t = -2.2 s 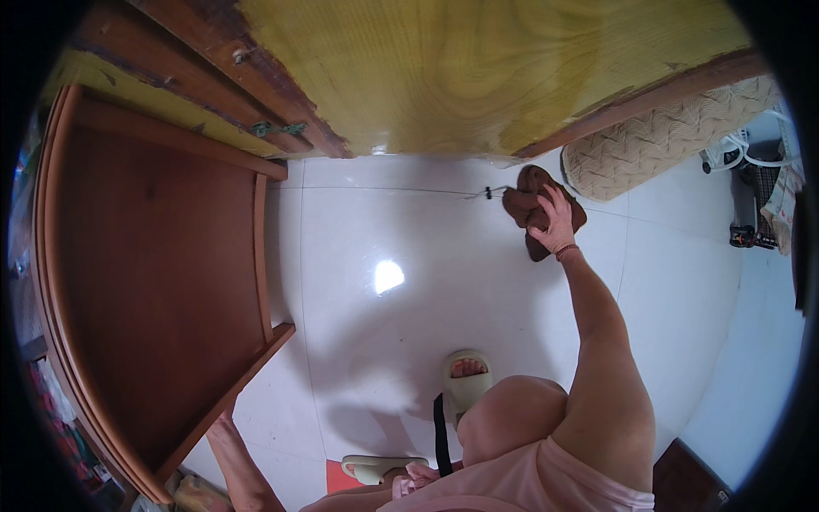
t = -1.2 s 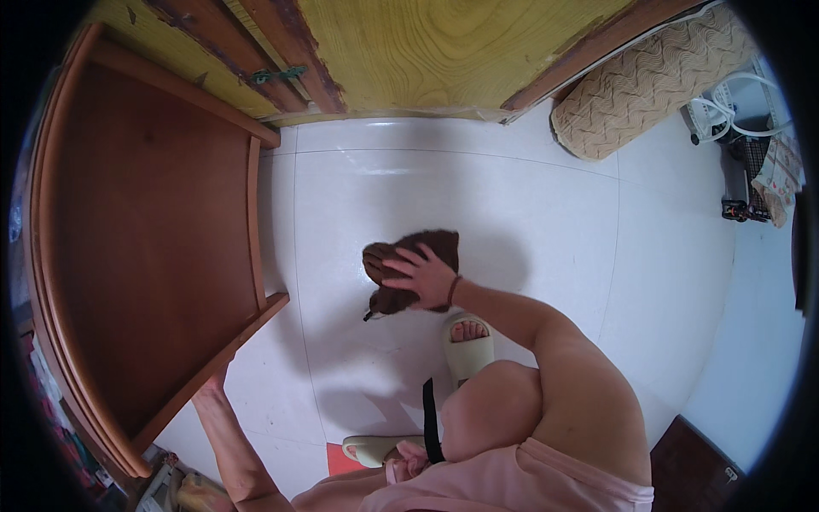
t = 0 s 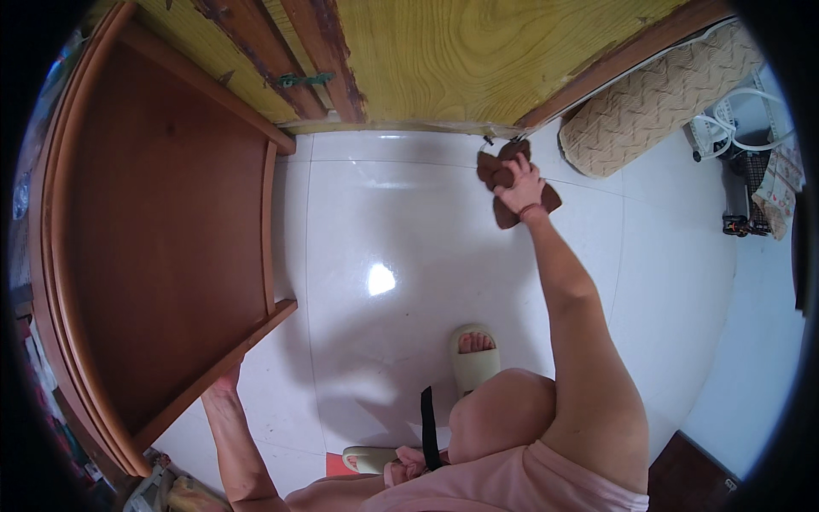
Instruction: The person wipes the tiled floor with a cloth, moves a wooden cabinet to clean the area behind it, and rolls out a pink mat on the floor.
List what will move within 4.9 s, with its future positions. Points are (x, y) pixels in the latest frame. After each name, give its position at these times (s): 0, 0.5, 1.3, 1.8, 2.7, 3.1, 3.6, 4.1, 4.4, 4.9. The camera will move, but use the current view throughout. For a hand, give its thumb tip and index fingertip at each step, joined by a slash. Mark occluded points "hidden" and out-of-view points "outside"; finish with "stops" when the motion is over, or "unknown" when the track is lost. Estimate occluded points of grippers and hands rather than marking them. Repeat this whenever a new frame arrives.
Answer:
brown cleaning cloth: (516, 184) (450, 181) (424, 213) (324, 349) (240, 390) (220, 308) (238, 410) (213, 335) (239, 321) (295, 366)
left hand: (186, 330)/(206, 313) (185, 325)/(207, 309) (199, 355)/(215, 334) (272, 418)/(271, 410) (256, 441)/(248, 444) (266, 440)/(258, 447) (267, 438)/(258, 445) (264, 439)/(256, 444) (265, 440)/(257, 446) (259, 443)/(251, 449)
right hand: (498, 195)/(502, 167) (432, 200)/(427, 172) (431, 232)/(405, 198) (346, 355)/(321, 340) (267, 372)/(249, 371) (220, 285)/(218, 263) (260, 417)/(252, 417) (233, 321)/(216, 305) (253, 308)/(245, 271) (318, 359)/(304, 330)

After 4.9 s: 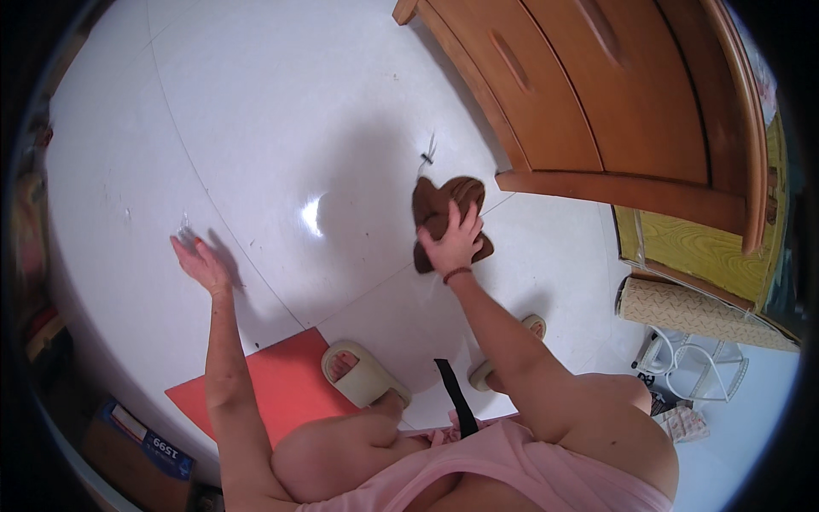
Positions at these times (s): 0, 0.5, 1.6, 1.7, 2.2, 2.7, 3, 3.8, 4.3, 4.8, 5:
brown cleaning cloth: (449, 221) (418, 251) (418, 251) (418, 251) (418, 251) (418, 251) (418, 251) (418, 251) (418, 238) (468, 185) (354, 211)
left hand: (200, 238)/(174, 233) (459, 187)/(481, 172) (470, 180)/(486, 173) (466, 181)/(484, 175) (456, 185)/(459, 176) (351, 170)/(359, 186) (313, 177)/(339, 186) (317, 191)/(330, 187) (307, 207)/(313, 199) (293, 217)/(300, 209) (278, 212)/(281, 203)
right hand: (421, 233)/(451, 201) (522, 191)/(543, 177) (538, 185)/(553, 176) (538, 185)/(554, 176) (540, 195)/(549, 198) outside unknown

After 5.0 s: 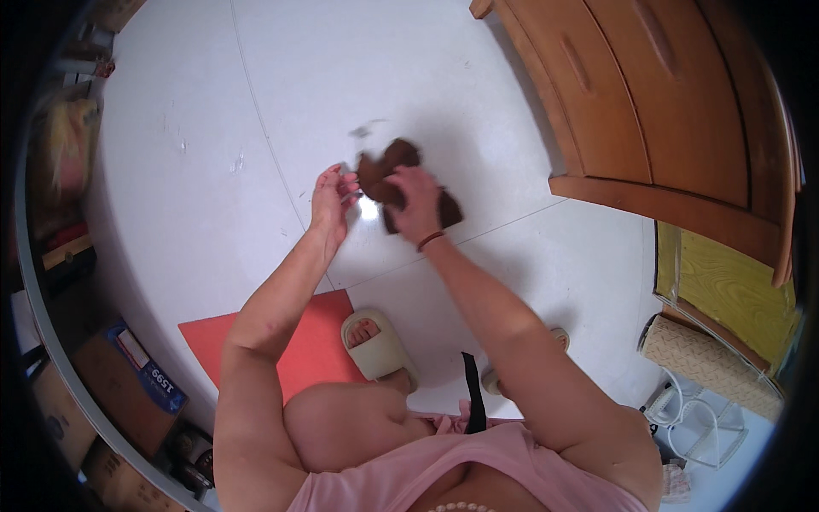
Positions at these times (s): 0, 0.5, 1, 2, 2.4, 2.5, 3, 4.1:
brown cleaning cloth: (407, 187) (522, 119) (378, 165) (463, 227) (463, 232) (462, 233) (459, 237) (463, 242)
pink floor mat: (307, 348) (307, 348) (307, 348) (294, 392) (308, 408) (306, 411) (309, 391) (337, 339)
left hand: (333, 173)/(338, 166) (287, 186)/(285, 174) (262, 193)/(261, 184) (326, 284)/(326, 276) (312, 319)/(308, 312) (311, 335)/(309, 328) (338, 348)/(332, 329) (396, 441)/(393, 443)
right hand: (394, 204)/(395, 180) (513, 109)/(530, 94) (384, 192)/(360, 176) (473, 234)/(455, 213) (462, 227)/(443, 208) (460, 226)/(441, 208) (460, 222)/(442, 205) (448, 212)/(448, 189)

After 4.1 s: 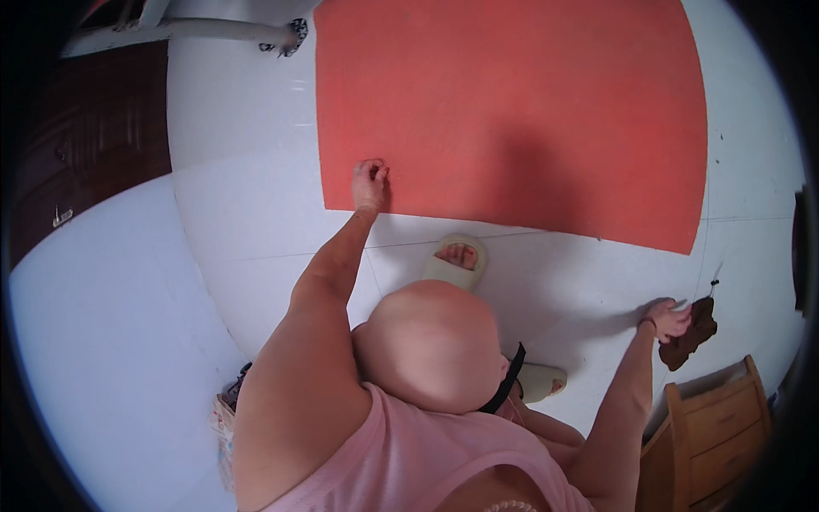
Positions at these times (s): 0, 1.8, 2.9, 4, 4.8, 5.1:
left hand: (385, 171)/(381, 167) (558, 272)/(575, 270) (515, 128)/(512, 127) (384, 28)/(384, 29) (479, 73)/(480, 73) (500, 77)/(498, 76)
right hand: (675, 300)/(690, 306) (661, 298)/(675, 296) (664, 304)/(677, 303) unknown

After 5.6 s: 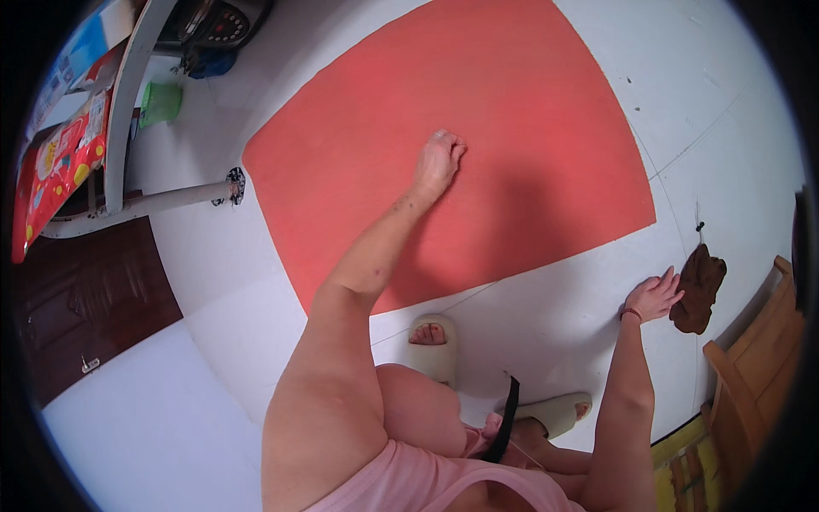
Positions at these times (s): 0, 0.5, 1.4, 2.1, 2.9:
left hand: (460, 149)/(457, 149) (489, 204)/(488, 203) (484, 251)/(485, 249) (520, 256)/(521, 253) (520, 258)/(531, 251)

